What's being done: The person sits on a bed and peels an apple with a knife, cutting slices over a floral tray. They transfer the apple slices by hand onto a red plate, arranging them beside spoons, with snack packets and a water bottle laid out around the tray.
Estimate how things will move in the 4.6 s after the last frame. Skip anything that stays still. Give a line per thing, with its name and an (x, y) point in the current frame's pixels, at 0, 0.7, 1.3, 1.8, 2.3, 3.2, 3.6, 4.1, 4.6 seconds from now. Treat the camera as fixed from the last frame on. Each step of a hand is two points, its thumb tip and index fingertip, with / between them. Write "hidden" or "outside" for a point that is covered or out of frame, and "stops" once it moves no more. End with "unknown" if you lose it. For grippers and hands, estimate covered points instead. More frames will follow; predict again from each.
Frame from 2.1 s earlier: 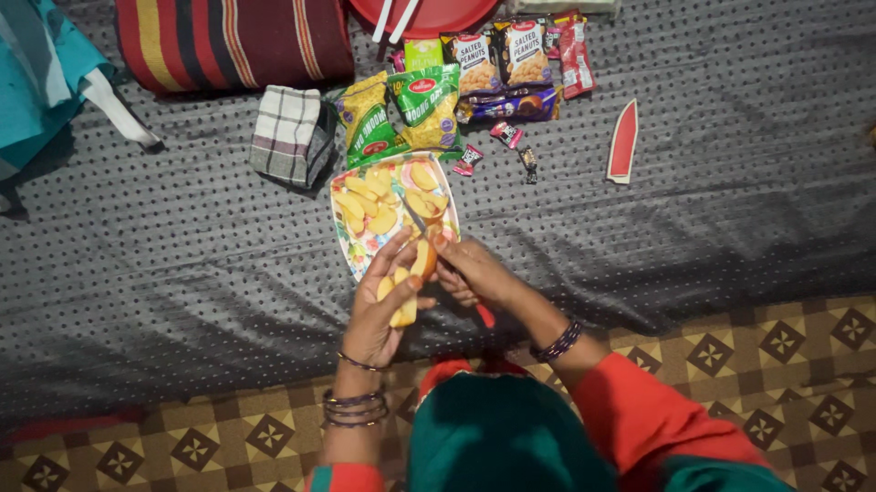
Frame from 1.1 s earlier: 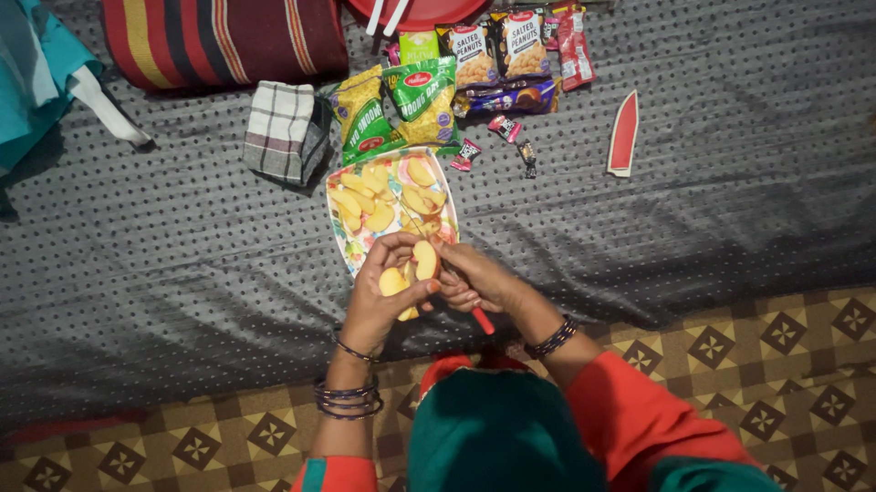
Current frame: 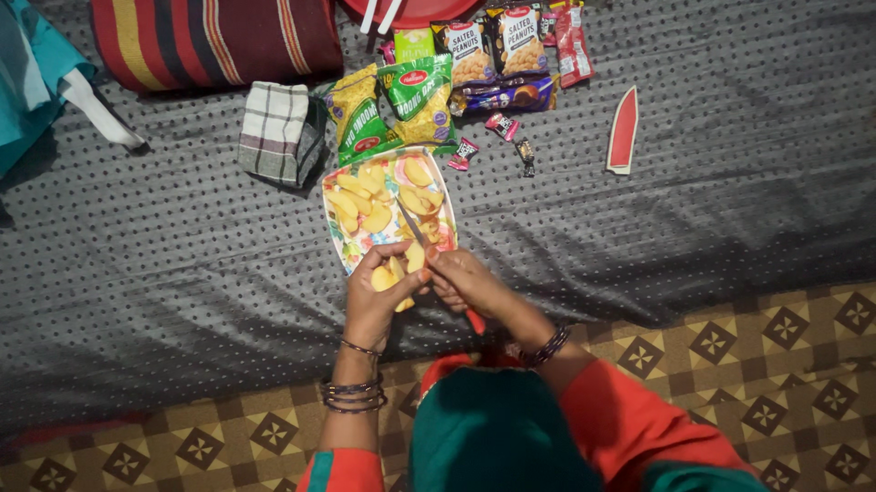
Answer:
red-handled knife: (433, 258) (423, 263) (436, 272) (435, 276) (448, 287) (425, 264) (429, 266) (427, 290) (415, 294)
apple wedge: (383, 277) (381, 275) (377, 281) (374, 282) (342, 264) (381, 282) (400, 297) (409, 301) (411, 294)
apple slice: (415, 257) (405, 254) (409, 260) (404, 260) (367, 249) (358, 249) stops
left hand: (424, 274)/(411, 246) (420, 262)/(401, 244) (400, 262)/(397, 253) (396, 262)/(390, 257) (364, 249)/(351, 241) (365, 245)/(385, 246) (370, 247)/(399, 268) (369, 255)/(402, 264) (365, 252)/(421, 258)
right hand: (430, 251)/(432, 287) (429, 260)/(423, 284) (432, 248)/(437, 281) (427, 254)/(440, 286) (442, 250)/(450, 288) (394, 330)/(420, 282) (398, 349)/(418, 261) (397, 353)/(410, 297) (409, 334)/(403, 302)

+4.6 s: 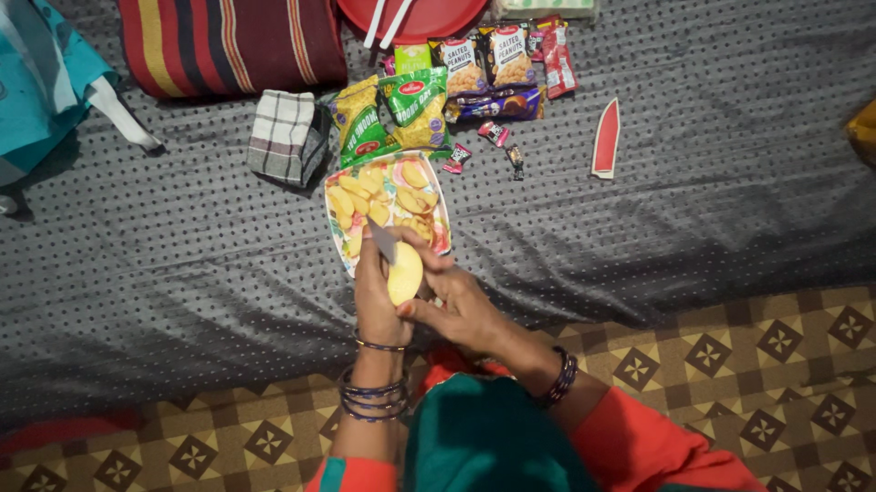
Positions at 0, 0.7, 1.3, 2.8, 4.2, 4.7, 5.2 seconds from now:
red-handled knife: (408, 275) (421, 307) (456, 239) (463, 242) (460, 231) (450, 235) (455, 239)
apple wedge: (404, 273) (405, 261) (382, 274) (393, 311) (424, 297) (418, 294) (396, 281)
apple slice: hidden hidden hidden (433, 267) (450, 237) (441, 240) (438, 247)
left hand: (362, 234)/(414, 241) (374, 225)/(412, 240) (411, 254)/(403, 227) (418, 277)/(424, 258) (438, 252)/(427, 231) (433, 251)/(424, 229) (438, 276)/(422, 220)
right hand: (402, 310)/(397, 283) (424, 283)/(442, 332) (453, 235)/(452, 265) (464, 244)/(447, 268) (452, 243)/(447, 246) (451, 235)/(446, 264) (461, 236)/(478, 277)

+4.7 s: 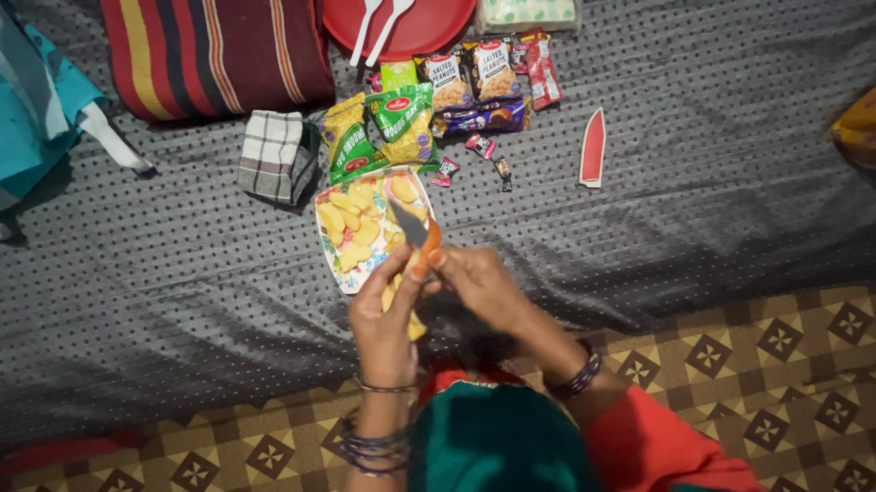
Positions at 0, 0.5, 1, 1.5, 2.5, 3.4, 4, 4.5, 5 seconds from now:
red-handled knife: (434, 253) (438, 258) (430, 267) (417, 283) (441, 292) (412, 260) (427, 271) (435, 273) (443, 269)
apple wedge: (404, 313) (381, 301) (380, 310) (375, 312) (328, 260) (382, 287) (403, 301) (408, 300) (420, 305)
apple slice: (424, 260) (421, 267) (415, 273) (391, 278) (346, 238) stops
left hand: (417, 270)/(409, 247) (422, 295)/(407, 239) (420, 296)/(407, 247) (400, 292)/(387, 267) (340, 248)/(327, 229) (366, 241)/(423, 216) (387, 253)/(434, 226) (394, 257)/(435, 227) (414, 259)/(453, 238)
right hand: (434, 254)/(432, 281) (444, 255)/(464, 294) (436, 290)/(408, 293) (417, 283)/(429, 313) (437, 248)/(443, 285) (387, 322)/(408, 258) (405, 338)/(422, 290) (412, 334)/(445, 295) (416, 339)/(450, 281)

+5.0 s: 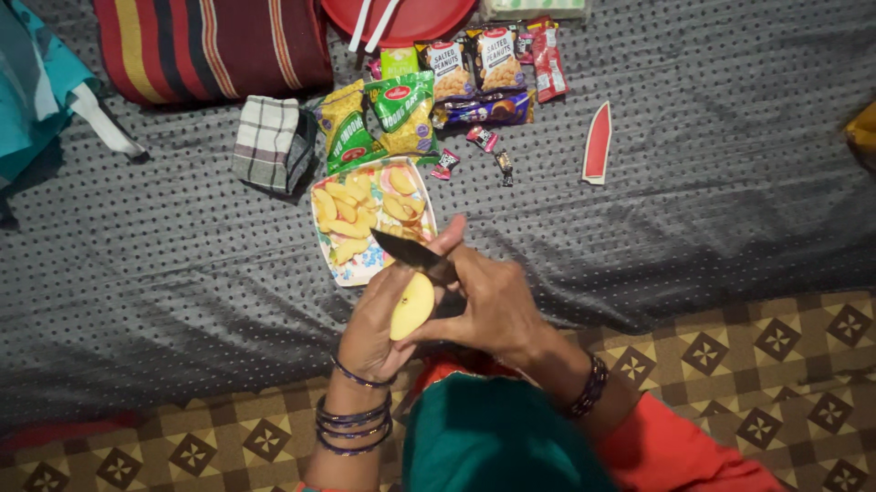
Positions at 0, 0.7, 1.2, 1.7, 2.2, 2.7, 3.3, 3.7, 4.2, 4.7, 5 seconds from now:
red-handled knife: (437, 269) (421, 292) (406, 278) (399, 298) (429, 320) (435, 354) outside outside hidden hidden hidden
apple wedge: (412, 306) (428, 310) (413, 302) (410, 293) (412, 275) (409, 312) (406, 352) (417, 338) hidden hidden hidden
apple slice: hidden hidden hidden hidden hidden hidden (413, 330) (434, 331) (459, 337) (487, 340) outside
left hand: (406, 259)/(448, 238) (411, 261)/(474, 259) (318, 245)/(441, 273) (307, 272)/(414, 284) (321, 262)/(413, 259) (385, 288)/(409, 248) (404, 287)/(428, 252) (447, 283)/(471, 243) (493, 269)/(516, 227) (539, 292)/(558, 248) outside/(622, 425)
right hand: (407, 340)/(443, 281) (423, 336)/(448, 301) (416, 342)/(411, 265) (419, 330)/(433, 329) (436, 300)/(457, 336) (448, 338)/(467, 382) outside outside unknown

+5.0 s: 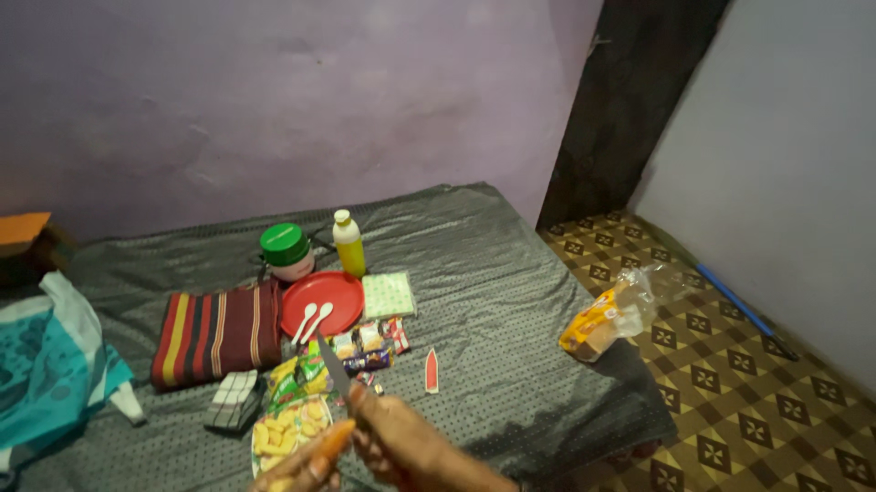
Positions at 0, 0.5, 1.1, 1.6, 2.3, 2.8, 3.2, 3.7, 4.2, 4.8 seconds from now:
red-handled knife: (348, 394) (342, 293) (266, 406) (255, 434) (261, 458) (254, 452) (240, 454) (224, 461) (220, 451) (246, 455)
apple wedge: hidden (238, 447) (110, 489) outside outside outside outside outside outside outside
apple slice: (330, 444) (276, 364) (211, 443) (203, 483) outside (184, 488) (199, 470) (180, 480) (197, 466) (184, 485)
strip of apple peel: hidden hidden hidden hidden hidden hidden (263, 433) (245, 439) (235, 434) (240, 448)
left hand: (325, 429)/(350, 414) (255, 379)/(274, 343) (190, 479)/(187, 465) outside/(179, 487) outside outside outside/(177, 483) outside/(163, 481) (195, 484)/(197, 444) outside/(198, 442)
right hand: (366, 391)/(377, 444) (348, 292)/(338, 307) (265, 437)/(267, 457) (235, 471)/(248, 483) (249, 474)/outside (231, 475)/(241, 475) (230, 467)/(237, 483) (208, 480)/(218, 473) (225, 465)/(227, 491) (250, 459)/outside

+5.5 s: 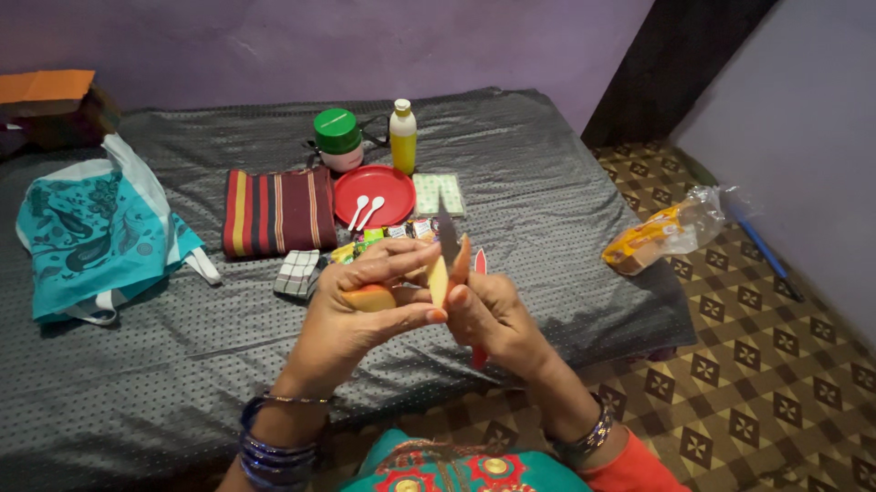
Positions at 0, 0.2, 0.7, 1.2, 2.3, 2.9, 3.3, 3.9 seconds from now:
red-handled knife: (457, 273) (443, 267) (448, 264) (446, 260) (396, 265) (331, 267) (307, 265) (375, 222)
apple wedge: (368, 297) (365, 292) (364, 287) (357, 291) (314, 304) (283, 310) (288, 327) (243, 310)
apple slice: (438, 280) (431, 279) (430, 269) (422, 264) (370, 274) (333, 286) (335, 317) (285, 281)
strip of apple peel: (461, 264) (450, 260) (454, 258) (449, 256) (406, 263) (349, 262) (327, 258) (386, 218)
left hand: (434, 315)/(439, 253) (429, 307)/(430, 252) (429, 296)/(427, 249) (411, 288)/(415, 247) (359, 285)/(367, 252) (322, 292)/(328, 270) (324, 320)/(342, 305) (274, 291)/(284, 279)
right hand: (464, 294)/(453, 324) (455, 287)/(450, 321) (452, 283)/(440, 309) (452, 274)/(449, 311) (393, 281)/(395, 310) (329, 287)/(355, 309) (304, 282)/(332, 287) (372, 233)/(381, 235)

